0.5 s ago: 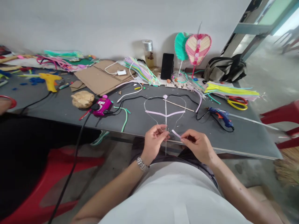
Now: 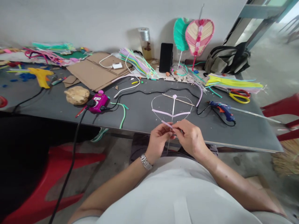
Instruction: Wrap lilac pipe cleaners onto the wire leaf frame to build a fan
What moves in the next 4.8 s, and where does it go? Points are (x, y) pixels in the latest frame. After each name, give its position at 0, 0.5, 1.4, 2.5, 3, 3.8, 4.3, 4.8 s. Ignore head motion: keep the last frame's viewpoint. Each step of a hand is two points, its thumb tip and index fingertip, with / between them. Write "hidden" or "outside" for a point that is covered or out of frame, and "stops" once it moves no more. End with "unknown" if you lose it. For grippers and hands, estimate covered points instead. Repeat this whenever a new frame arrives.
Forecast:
left hand: (175, 133)/(173, 125) (173, 128)/(174, 128) (168, 123)/(169, 125) (172, 126)/(170, 126) (171, 125)/(170, 126) (170, 124)/(169, 126) stops
right hand: (177, 128)/(171, 131) (176, 128)/(174, 130) (179, 130)/(181, 135) (179, 125)/(180, 127) (178, 127)/(179, 129) (178, 126)/(180, 128) (180, 126)/(181, 126) (179, 127)/(181, 131)

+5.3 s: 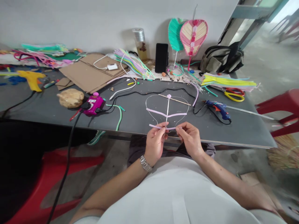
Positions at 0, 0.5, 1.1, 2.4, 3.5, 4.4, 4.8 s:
wire leaf frame: (167, 116) (167, 116) (167, 115) (178, 115) (174, 112) (164, 114) (165, 116)
short lilac pipe cleaner: (165, 128) (164, 127) (164, 127) hidden (158, 125) (161, 125) (162, 126)
left hand: (167, 128)/(168, 124) (166, 125)/(167, 123) (167, 127)/(165, 124) (166, 129)/(160, 138) (166, 128)/(165, 128) (163, 125)/(160, 121) (164, 126)/(161, 123)
right hand: (176, 127)/(178, 130) (175, 128)/(176, 131) (175, 129)/(176, 132) (153, 121)/(153, 122) (162, 121)/(163, 125) (187, 124)/(185, 126) (176, 129)/(176, 132)

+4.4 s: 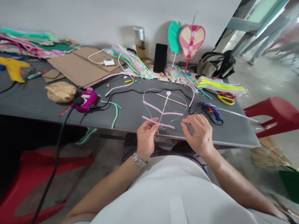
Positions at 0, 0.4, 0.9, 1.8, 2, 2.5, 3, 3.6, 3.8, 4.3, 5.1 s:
wire leaf frame: (162, 113) (163, 114) (165, 118) (167, 114) (166, 116) (168, 117) (168, 116) (168, 117) (167, 117) (167, 118) (165, 117)
left hand: (161, 123)/(158, 120) (162, 124)/(159, 121) (162, 126)/(160, 123) (165, 127)/(163, 128) (164, 127)/(162, 128) (164, 128)/(162, 127) (163, 127)/(162, 126) (163, 128)/(163, 126) (163, 127)/(163, 125) (163, 128)/(162, 125) (162, 127)/(159, 122)
right hand: (184, 123)/(182, 125) (174, 127)/(173, 131) (163, 129)/(162, 133) (166, 128)/(166, 132) (165, 127)/(165, 131) (164, 129)/(166, 134) (165, 129)/(165, 132) (164, 129)/(165, 133) (164, 129)/(164, 133) (164, 129)/(165, 133) (172, 127)/(171, 128)

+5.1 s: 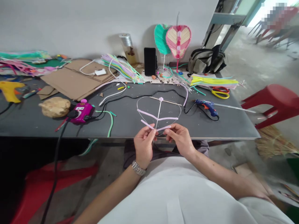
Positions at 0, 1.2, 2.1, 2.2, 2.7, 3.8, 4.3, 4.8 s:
left hand: (156, 130)/(154, 126) (157, 130)/(155, 127) (156, 130)/(155, 127) (157, 130)/(156, 127) (160, 131)/(159, 130) (160, 132)/(159, 136) stops

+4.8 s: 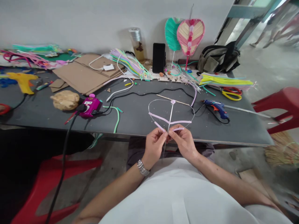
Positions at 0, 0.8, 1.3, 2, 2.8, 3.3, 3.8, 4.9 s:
left hand: (169, 132)/(167, 138) (169, 130)/(166, 136) (167, 130)/(165, 137) (168, 131)/(165, 137) (168, 133)/(166, 138) (169, 134)/(167, 140) (169, 135)/(166, 140) (170, 130)/(169, 131)
right hand: (169, 131)/(170, 133) (169, 131)/(169, 132) (173, 130)/(176, 130) (174, 128)/(177, 131) (166, 132)/(169, 133) (167, 131)/(169, 133) (167, 133)/(169, 134) (167, 134)/(169, 134)

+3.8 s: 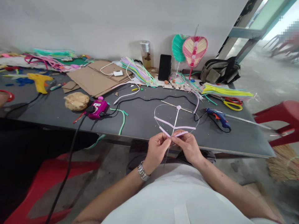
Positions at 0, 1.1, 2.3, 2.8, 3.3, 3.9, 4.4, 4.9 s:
left hand: (172, 140)/(170, 145) (174, 135)/(173, 137) (168, 127)/(166, 130) (168, 128)/(166, 131) (165, 128)/(167, 132) (167, 128)/(167, 132) stops

